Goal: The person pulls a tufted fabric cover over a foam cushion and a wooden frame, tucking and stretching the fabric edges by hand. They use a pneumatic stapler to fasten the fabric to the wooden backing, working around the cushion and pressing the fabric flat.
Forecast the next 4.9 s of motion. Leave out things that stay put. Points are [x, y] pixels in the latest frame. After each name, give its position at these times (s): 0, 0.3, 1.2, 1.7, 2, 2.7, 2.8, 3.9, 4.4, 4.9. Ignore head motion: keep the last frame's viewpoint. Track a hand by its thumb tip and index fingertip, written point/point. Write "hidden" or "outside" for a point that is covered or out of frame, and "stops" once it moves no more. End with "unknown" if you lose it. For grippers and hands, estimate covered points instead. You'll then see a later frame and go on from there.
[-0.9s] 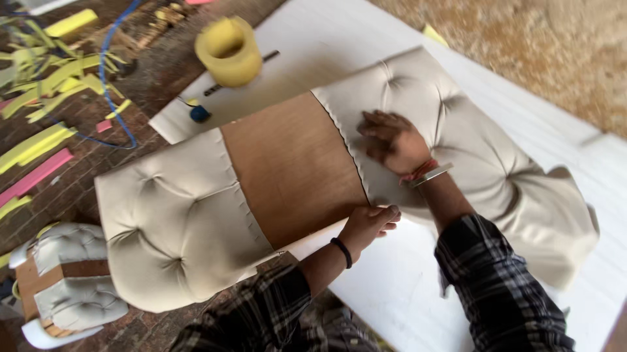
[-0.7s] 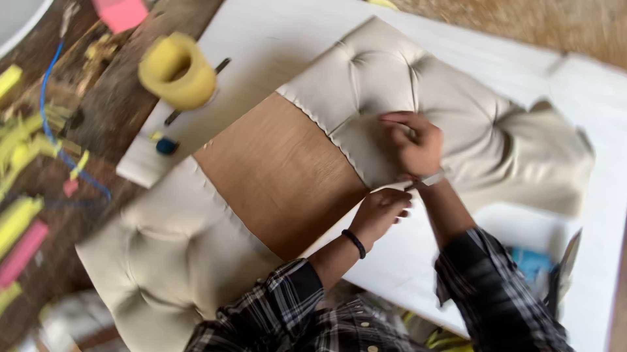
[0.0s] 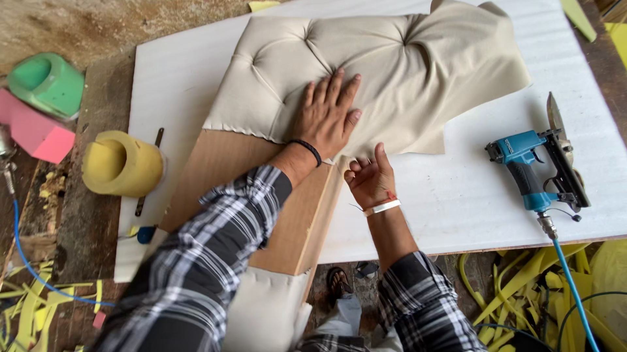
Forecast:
cream tufted fabric cover with loose end: [367, 78] [374, 79] [373, 86] [371, 88] [371, 87] [371, 79] [359, 73] [417, 77] [407, 64] [406, 73]
left hand: [357, 112]/[355, 75] [348, 110]/[346, 72] [338, 148]/[342, 82] [322, 149]/[336, 90] [330, 165]/[344, 95] [340, 145]/[354, 127] [347, 145]/[358, 125] [412, 132]/[419, 135] [390, 130]/[395, 132] [375, 136]/[385, 142]
right hand: [381, 138]/[365, 144] [360, 137]/[349, 152] [342, 135]/[334, 154] [333, 140]/[328, 144] [340, 146]/[338, 167] [384, 149]/[383, 123] [391, 140]/[389, 125] [413, 138]/[424, 134] [428, 143]/[432, 136] [403, 146]/[405, 153]

